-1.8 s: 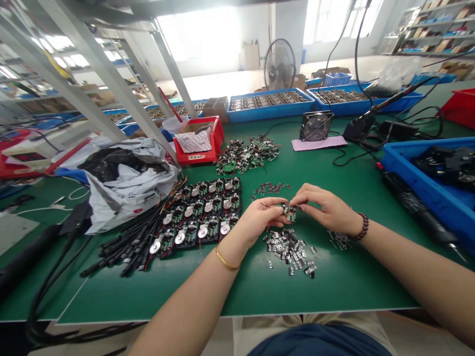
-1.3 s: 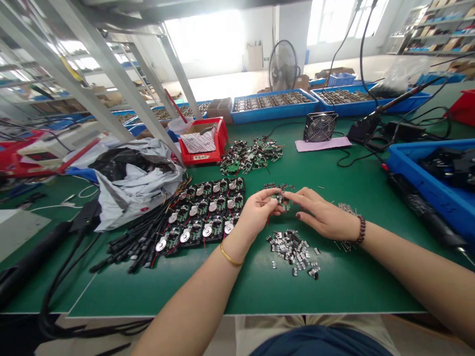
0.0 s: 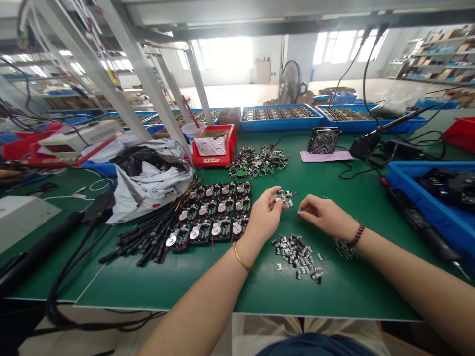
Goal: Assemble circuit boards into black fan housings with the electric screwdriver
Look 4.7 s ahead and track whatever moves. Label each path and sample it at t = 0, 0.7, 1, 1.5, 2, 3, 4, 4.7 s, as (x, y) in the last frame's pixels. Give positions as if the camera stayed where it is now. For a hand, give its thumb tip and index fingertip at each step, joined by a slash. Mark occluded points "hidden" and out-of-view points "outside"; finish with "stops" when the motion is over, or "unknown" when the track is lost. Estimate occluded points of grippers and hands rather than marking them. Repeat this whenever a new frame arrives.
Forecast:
small green circuit board: (284, 199) (293, 204) (293, 204) (292, 204) (292, 204) (323, 215) (394, 244) (412, 251)
black fan housing: hidden hidden hidden hidden hidden hidden outside (348, 283)
left hand: (283, 201)/(283, 189) (290, 210)/(294, 195) (290, 208)/(293, 193) (290, 209)/(293, 194) (291, 209)/(293, 194) (338, 222)/(323, 211) outside (356, 264)/(357, 264)
right hand: (299, 213)/(301, 212) (300, 208)/(298, 208) (300, 206)/(297, 205) (299, 206)/(296, 205) (298, 206)/(294, 204) (337, 221)/(339, 214) (419, 252)/(412, 246) (439, 258)/(419, 247)

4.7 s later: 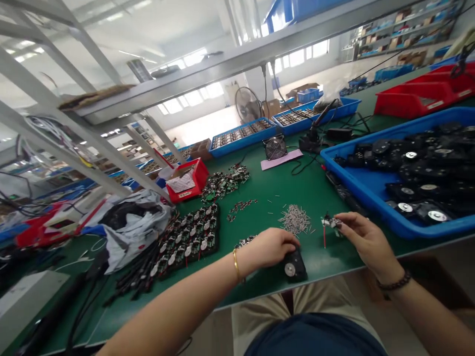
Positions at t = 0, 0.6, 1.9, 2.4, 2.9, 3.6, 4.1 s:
small green circuit board: (332, 223) (290, 254) (284, 258) stops
pile of silver metal connectors: (246, 242) (246, 242) (246, 242) (265, 253) (263, 243) stops
pile of thin silver pins: (295, 220) (295, 220) (295, 220) (295, 220) (295, 220) (282, 219) (276, 194)
left hand: (294, 247)/(299, 247) (289, 281)/(282, 234) (273, 281)/(252, 240) (277, 267)/(268, 234) (269, 245)/(270, 240) stops
right hand: (337, 224)/(333, 219) (297, 252)/(292, 251) (323, 262)/(312, 260) (324, 267)/(312, 262) (308, 238)/(304, 217) (271, 227)/(266, 207) (265, 196)/(267, 191)

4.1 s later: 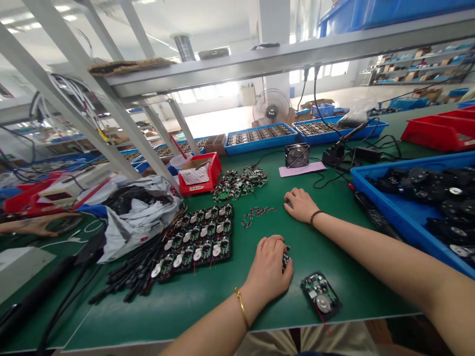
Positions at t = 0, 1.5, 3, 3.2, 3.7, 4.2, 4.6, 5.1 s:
black electric screwdriver: (375, 217) (375, 217) (375, 217) (375, 217) hidden hidden hidden (366, 221)
pile of silver metal connectors: (283, 258) (289, 252) (282, 247) (282, 247) (293, 233) (305, 211) stops
pile of thin silver pins: (295, 205) (291, 189) (297, 189) stops
pile of tiny dark components: (258, 214) (258, 214) (263, 201) (260, 200) (265, 201) stops
left hand: (286, 261)/(288, 255) (295, 255)/(295, 241) (276, 201)/(270, 197) (278, 200)/(271, 195) (301, 235)/(296, 222) (312, 211)/(313, 210) (301, 213)/(305, 204) (322, 320)/(305, 264)
right hand: (284, 205)/(286, 200) (282, 189)/(284, 185) (302, 189)/(297, 196) (318, 178)/(310, 184) (345, 183)/(341, 181) (340, 201)/(335, 198) (359, 211)/(356, 194) (354, 215)/(359, 203)

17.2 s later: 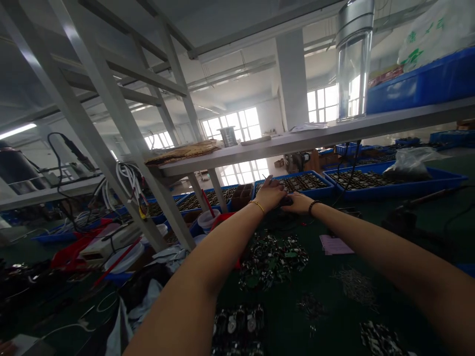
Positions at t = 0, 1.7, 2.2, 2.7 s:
left hand: (279, 198)/(284, 200) (286, 215)/(282, 208) (337, 247)/(339, 235) unknown

